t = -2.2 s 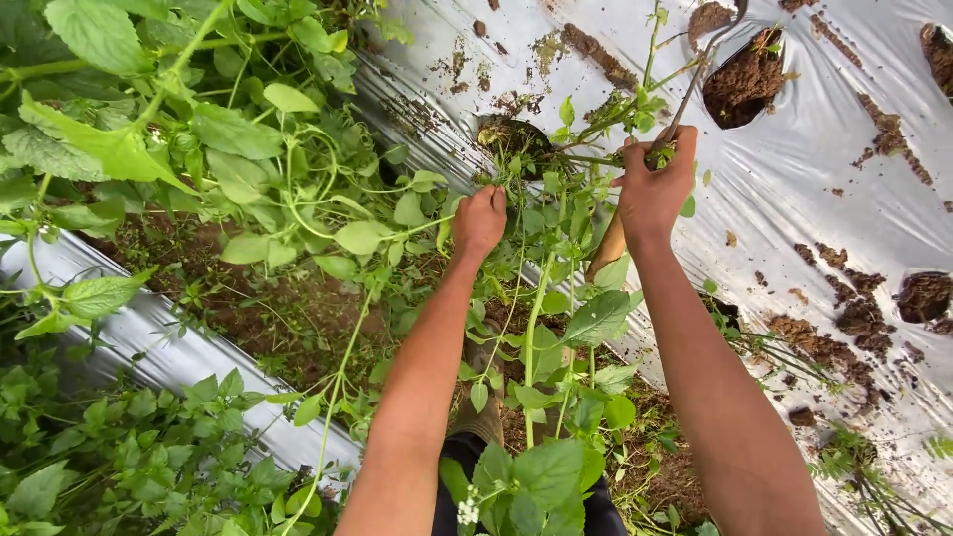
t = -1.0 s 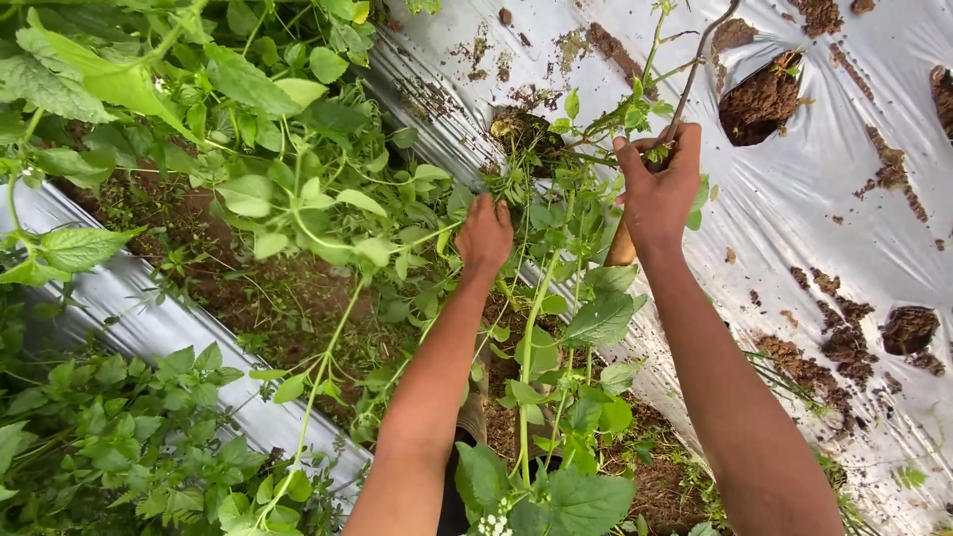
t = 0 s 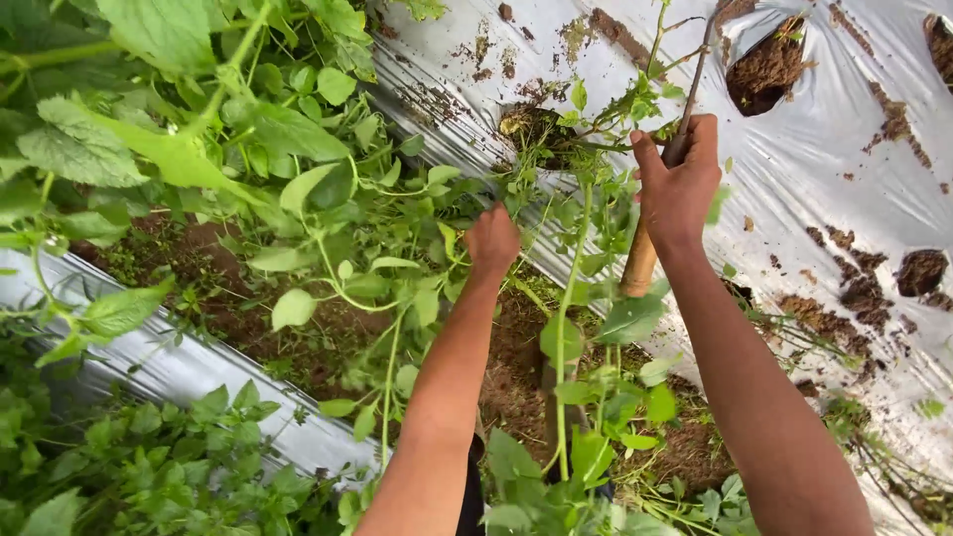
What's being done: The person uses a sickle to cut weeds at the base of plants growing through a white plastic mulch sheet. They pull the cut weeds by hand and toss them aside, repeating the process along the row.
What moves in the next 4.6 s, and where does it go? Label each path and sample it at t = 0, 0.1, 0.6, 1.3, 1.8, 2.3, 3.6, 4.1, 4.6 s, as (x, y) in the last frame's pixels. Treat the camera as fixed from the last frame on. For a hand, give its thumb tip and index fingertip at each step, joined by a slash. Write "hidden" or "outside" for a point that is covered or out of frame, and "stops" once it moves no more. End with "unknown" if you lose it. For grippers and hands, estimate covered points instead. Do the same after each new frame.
sickle with wooden handle: (682, 131) (679, 143) (693, 150) (709, 168) (729, 233) (555, 247) (650, 284) (712, 271) (611, 219)
bunch of leafy weeds: (454, 246) (446, 247) (432, 235) (436, 224) (421, 228) stops
left hand: (509, 233)/(502, 225) (504, 232)/(496, 224) (495, 220)/(487, 206) (496, 222)/(484, 204) (469, 242)/(469, 206) (476, 237)/(473, 214) (477, 232)/(472, 205) (474, 235)/(470, 206) (471, 228)/(459, 215)
right hand: (647, 140)/(668, 144) (647, 153)/(663, 159) (661, 159)/(674, 165) (671, 191)/(685, 199) (680, 257)/(699, 271) (532, 301)/(544, 301) (636, 289)/(637, 303) (693, 284)/(692, 293) (587, 244)/(603, 231)

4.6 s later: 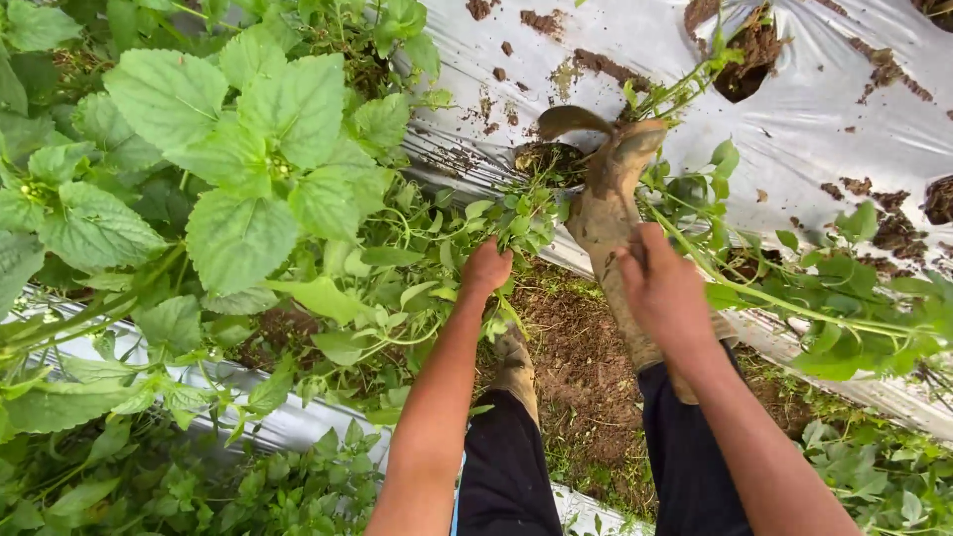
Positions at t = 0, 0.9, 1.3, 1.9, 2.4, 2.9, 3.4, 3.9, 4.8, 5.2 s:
sickle with wooden handle: (633, 231) (575, 234) (588, 214) (586, 222) (582, 232) (588, 225) (601, 226) (576, 239) (588, 225) (581, 242)
bunch of leafy weeds: (474, 256) (501, 246) (504, 239) (504, 238) (499, 244) (502, 240) (505, 249) (507, 248) (493, 265) (485, 267)
left hand: (513, 251)/(498, 240) (526, 243)/(525, 255) (530, 242)/(527, 254) (526, 242)/(525, 253) (524, 242)/(521, 255) (522, 244)/(521, 260) (525, 242)/(525, 258) (525, 241)/(526, 256) (506, 265)/(500, 277) (492, 269)/(491, 278)
right hand: (618, 256)/(629, 242) (565, 255)/(574, 248) (576, 242)/(586, 237) (573, 250)/(583, 246) (568, 260)/(574, 260) (586, 238)/(567, 264) (585, 242)/(580, 253) (591, 240)/(562, 266) (571, 248)/(573, 254) (565, 266)/(570, 263)

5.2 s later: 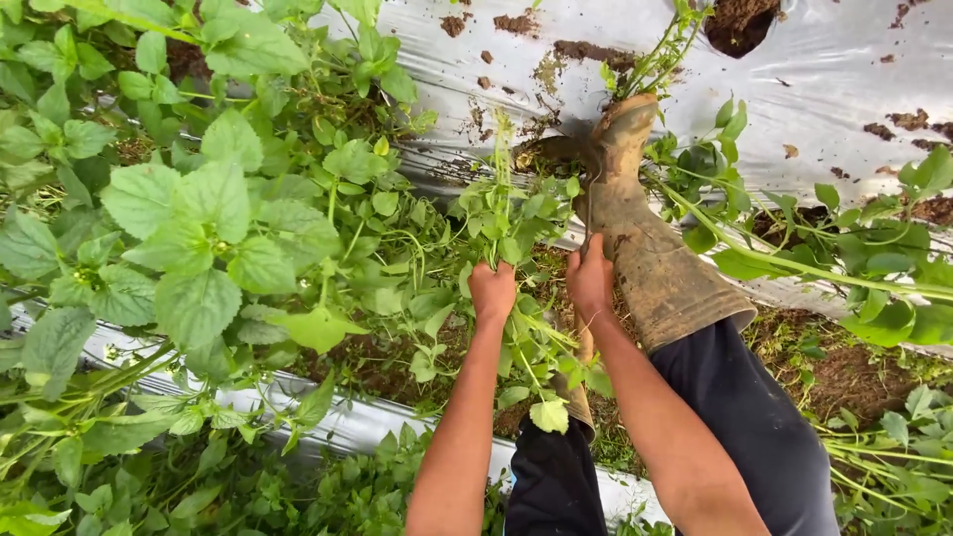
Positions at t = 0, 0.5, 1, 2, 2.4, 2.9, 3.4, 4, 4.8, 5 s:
sickle with wooden handle: (588, 231) (595, 211) (584, 236) (598, 244) (740, 369) outside outside outside outside outside
bunch of leafy weeds: (499, 268) (491, 274) (506, 278) (438, 317) (476, 259) (538, 230) (715, 253) (847, 457) outside outside
left hand: (505, 270)/(507, 278) (492, 269)/(493, 276) (509, 279)/(518, 284) (444, 365)/(449, 376) (484, 367)/(487, 361) (660, 472)/(621, 411) outside outside outside outside
right hand: (575, 257)/(580, 253) (580, 228)/(583, 234) (578, 245)/(585, 239) (582, 266)/(585, 275) (698, 394)/(691, 401) outside outside outside outside outside

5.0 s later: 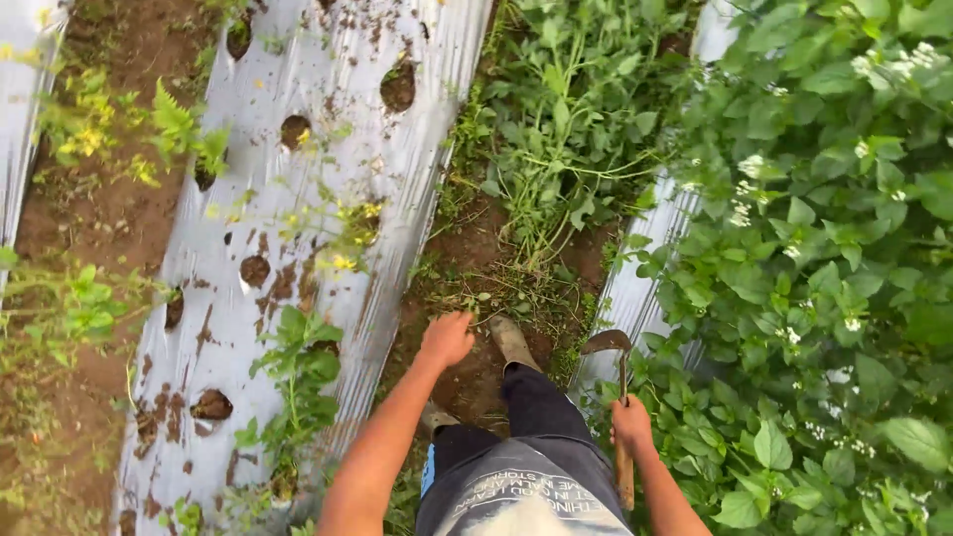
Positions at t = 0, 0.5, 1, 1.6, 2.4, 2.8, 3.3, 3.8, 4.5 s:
sickle with wooden handle: (624, 393) (538, 309) (396, 412) (315, 461) (274, 408) (254, 433) (260, 431) (264, 428) (272, 450)
long-stemmed leafy weed: (295, 387) (295, 387) (295, 387) (295, 387) (405, 346) (424, 417) (406, 384) (433, 366) (426, 383)
left hand: (472, 335)/(472, 316) (409, 468)/(417, 464) (426, 534)/(439, 525) (325, 490)/(345, 476) (299, 435)/(307, 426) (331, 475)/(346, 484) (288, 469)/(316, 472) (332, 439)/(338, 439) (326, 455)/(334, 456)
right hand: (613, 404)/(615, 410) (536, 323)/(541, 324) (404, 421)/(413, 419) (325, 469)/(327, 469) (290, 419)/(292, 418) (268, 440)/(271, 440) (271, 437)/(271, 434) (275, 433)/(277, 432) (279, 454)/(283, 451)

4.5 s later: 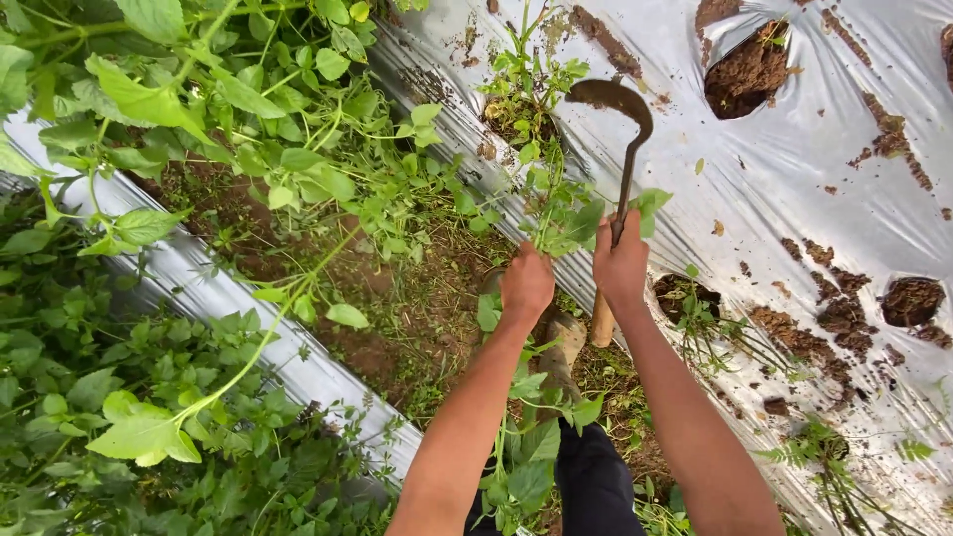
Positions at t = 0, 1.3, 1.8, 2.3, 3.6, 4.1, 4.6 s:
sickle with wooden handle: (621, 211) (603, 219) (596, 226) (599, 247) (578, 240) (573, 235) (569, 233)
long-stemmed leafy weed: (529, 305) (517, 291) (516, 293) (512, 295) (518, 322) (515, 322) (509, 323)
left hand: (546, 261)/(530, 251) (520, 249)/(520, 248) (518, 252)/(514, 249) (513, 253)/(506, 252) (532, 266)/(525, 249) (531, 257)/(524, 246) (528, 278)/(522, 268)
right hand: (606, 223)/(607, 231) (584, 233)/(582, 240) (581, 238)/(578, 247) (583, 260)/(580, 274) (552, 251)/(557, 251) (544, 242)/(559, 238) (538, 242)/(550, 244)

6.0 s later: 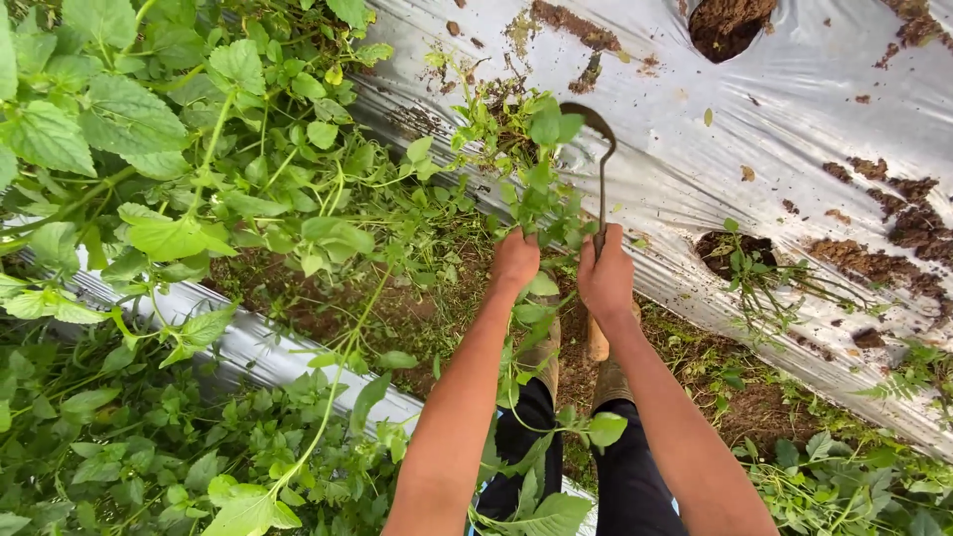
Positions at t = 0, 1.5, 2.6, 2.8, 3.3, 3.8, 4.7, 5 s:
sickle with wooden handle: (602, 220) (601, 242) (580, 188) (585, 189) (591, 190) (583, 194) (582, 199) (579, 204)
long-stemmed leafy weed: (524, 298) (471, 309) (501, 318) (504, 324) (514, 326) (509, 325) (496, 322) (496, 320)
left hand: (532, 239)/(524, 236) (523, 257)/(513, 245) (542, 258)/(529, 251) (544, 255)/(531, 249) (547, 257)/(537, 249) (543, 258)/(537, 254) stops
right hand: (591, 246)/(592, 242) (585, 258)/(583, 267) (573, 216)/(573, 201) (577, 228)/(584, 203) (588, 222)/(591, 206) (589, 222)/(593, 209) (595, 239)/(596, 216) (585, 234)/(595, 231)

